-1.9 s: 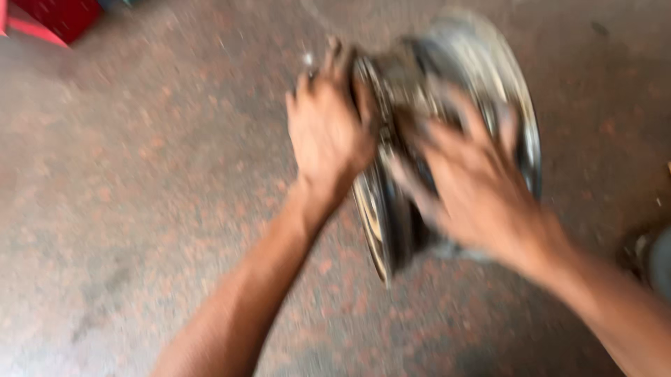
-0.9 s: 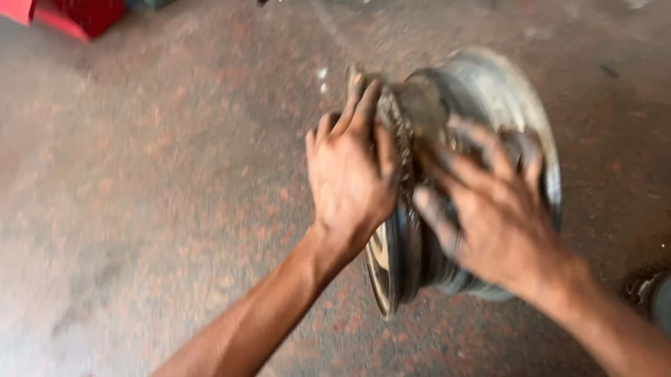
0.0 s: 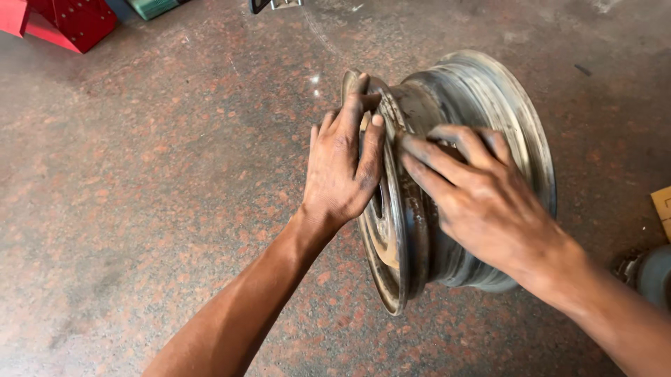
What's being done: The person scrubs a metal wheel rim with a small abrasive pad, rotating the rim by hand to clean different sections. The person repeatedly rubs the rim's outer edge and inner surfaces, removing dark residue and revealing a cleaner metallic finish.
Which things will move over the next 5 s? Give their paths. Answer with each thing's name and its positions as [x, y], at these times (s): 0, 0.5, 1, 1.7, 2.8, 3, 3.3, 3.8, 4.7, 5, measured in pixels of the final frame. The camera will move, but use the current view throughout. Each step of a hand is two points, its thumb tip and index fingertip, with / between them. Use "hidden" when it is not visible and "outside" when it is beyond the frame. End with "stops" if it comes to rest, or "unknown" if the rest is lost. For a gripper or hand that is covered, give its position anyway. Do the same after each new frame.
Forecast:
metal wheel rim: [449, 180] [450, 187] [444, 189] [446, 190] [448, 185] [451, 197] [445, 202] [448, 198] [461, 193] [462, 195]
small pink abrasive pad: [401, 137] hidden hidden hidden [447, 161] [435, 125] [427, 124] [445, 178] [435, 120] [432, 117]
left hand: [375, 119]/[366, 79] [354, 141]/[379, 94] [354, 135]/[384, 101] [348, 134]/[386, 105] [390, 114]/[377, 89] [386, 110]/[378, 97] [384, 108]/[377, 102] [384, 99]/[374, 95] [391, 99]/[369, 73] [388, 100]/[372, 79]
right hand: [449, 181]/[410, 154] [452, 186]/[420, 162] [449, 178]/[419, 150] [462, 137]/[440, 111] [426, 162]/[430, 161] [428, 150]/[431, 150] [425, 149]/[428, 151] [430, 168]/[431, 165] [423, 142]/[432, 145] [425, 146]/[430, 152]

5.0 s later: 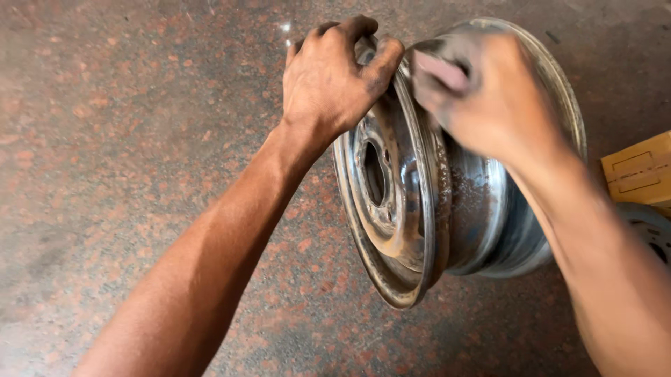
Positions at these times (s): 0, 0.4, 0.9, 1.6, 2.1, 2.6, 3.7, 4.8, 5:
metal wheel rim: [458, 159] [458, 157] [456, 156] [450, 146] [460, 154] [451, 156] [455, 161] [443, 170] [448, 158]
small pink abrasive pad: [440, 71] [448, 102] [459, 127] [453, 136] [433, 55] [444, 117] [426, 99] [511, 133] [448, 131]
left hand: [389, 50]/[365, 26] [384, 43]/[362, 21] [386, 42]/[357, 21] [379, 34]/[354, 16] [377, 40]/[355, 18] [375, 40]/[350, 12] [392, 56]/[353, 19] [387, 56]/[350, 23] [385, 48]/[359, 14]
right hand: [429, 105]/[435, 112] [436, 115]/[443, 123] [435, 116]/[446, 131] [431, 127]/[435, 133] [413, 64]/[435, 93] [427, 100]/[449, 125] [422, 100]/[436, 109] [520, 153]/[497, 126] [490, 150]/[460, 130]

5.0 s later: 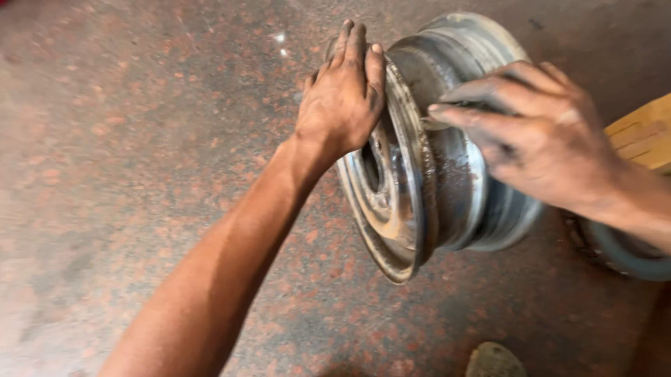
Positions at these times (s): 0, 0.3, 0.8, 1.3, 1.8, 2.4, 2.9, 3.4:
metal wheel rim: [438, 147] [444, 141] [447, 146] [450, 144] [441, 151] [453, 125] [443, 119] [439, 117]
left hand: [377, 49]/[354, 19] [372, 46]/[355, 21] [372, 56]/[358, 30] [376, 67]/[363, 36] [380, 63]/[359, 34] [380, 50]/[358, 16] [380, 37]/[363, 10] [373, 31]/[355, 8]
right hand: [476, 137]/[446, 119] [455, 170]/[416, 119] [445, 124]/[402, 79] [460, 148]/[412, 112] [450, 140]/[411, 100] [452, 161]/[419, 113] [444, 168]/[414, 118] [454, 155]/[414, 112]

